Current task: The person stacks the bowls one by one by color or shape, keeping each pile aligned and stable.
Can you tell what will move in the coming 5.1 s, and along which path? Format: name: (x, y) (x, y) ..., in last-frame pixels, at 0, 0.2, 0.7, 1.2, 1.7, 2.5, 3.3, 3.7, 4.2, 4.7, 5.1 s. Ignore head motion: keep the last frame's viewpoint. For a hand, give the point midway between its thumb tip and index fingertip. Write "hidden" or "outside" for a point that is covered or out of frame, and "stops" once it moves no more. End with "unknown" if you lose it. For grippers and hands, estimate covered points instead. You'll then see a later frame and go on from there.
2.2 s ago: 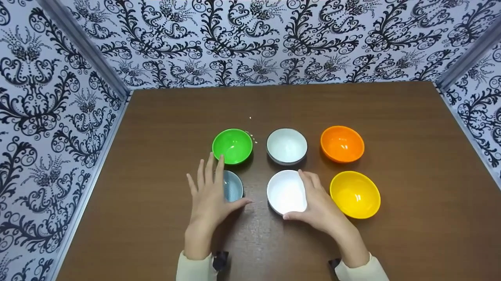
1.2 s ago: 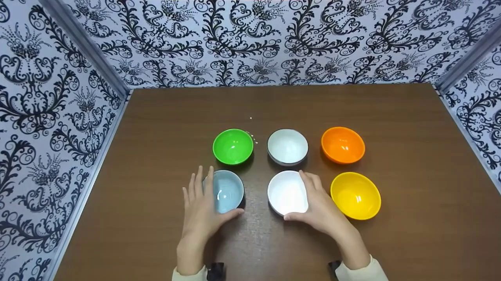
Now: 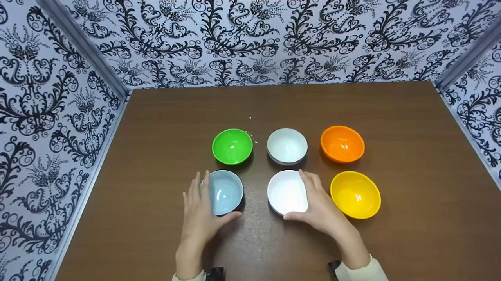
light blue bowl: (222, 192) (222, 192) (222, 192) (222, 193) (222, 193) (227, 194) (233, 188) (239, 184) (248, 181) (258, 180) (267, 181)
left hand: (225, 195) (224, 195) (224, 196) (222, 196) (222, 196) (226, 198) (232, 192) (238, 188) (247, 185) (256, 184) (264, 186)

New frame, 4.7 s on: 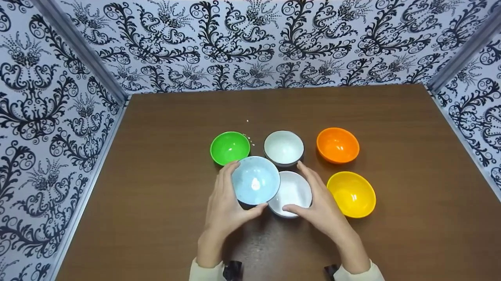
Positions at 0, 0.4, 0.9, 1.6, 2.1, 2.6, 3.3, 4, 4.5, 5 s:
light blue bowl: (255, 180) (264, 182) (270, 184) (276, 185) (281, 185) (285, 187) (287, 189) stops
left hand: (254, 185) (262, 187) (269, 188) (269, 188) (273, 188) (273, 190) (273, 192) (274, 194) stops
right hand: (292, 187) (287, 188) (287, 190) (295, 191) (299, 191) (302, 193) (304, 194) (304, 197) stops

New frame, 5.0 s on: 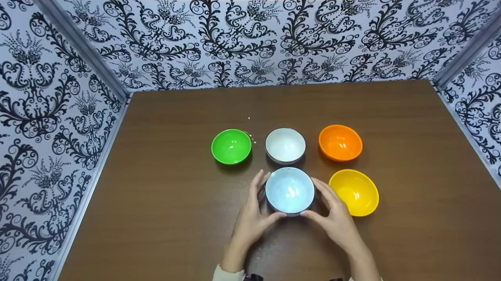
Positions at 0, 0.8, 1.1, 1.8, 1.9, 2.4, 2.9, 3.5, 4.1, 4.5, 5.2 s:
left hand: (276, 194) (277, 195) (278, 195) (277, 195) (277, 195) (277, 196) (276, 196) (276, 195) (276, 194) (269, 191) (245, 180)

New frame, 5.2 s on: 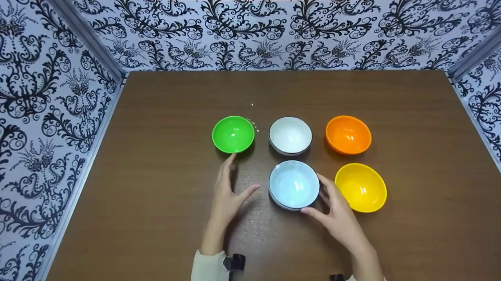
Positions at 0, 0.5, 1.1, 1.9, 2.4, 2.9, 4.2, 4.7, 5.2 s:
green bowl: (233, 134) (233, 134) (233, 134) (233, 134) (233, 134) (233, 135) (235, 135) (238, 136) (249, 136)
left hand: (247, 171) (236, 162) (225, 156) (224, 151) (224, 148) (223, 145) (221, 145) (225, 145) (233, 144)

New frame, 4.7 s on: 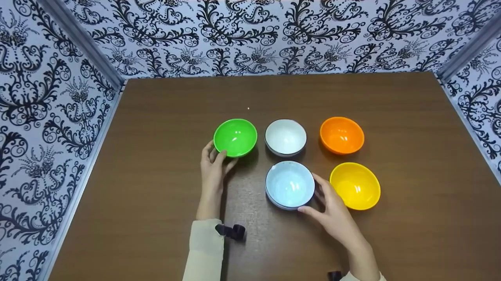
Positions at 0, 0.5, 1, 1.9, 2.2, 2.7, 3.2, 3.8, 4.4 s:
green bowl: (235, 138) (245, 138) (266, 146) (286, 162) (292, 169) (294, 172) (294, 174) (292, 180) (292, 182)
left hand: (222, 148) (230, 146) (247, 150) (266, 159) (271, 165) (276, 169) (277, 173) (280, 185) (280, 187)
right hand: (306, 193) (306, 193) (306, 193) (312, 184) (312, 183) (313, 183) (311, 185) (308, 190) unknown

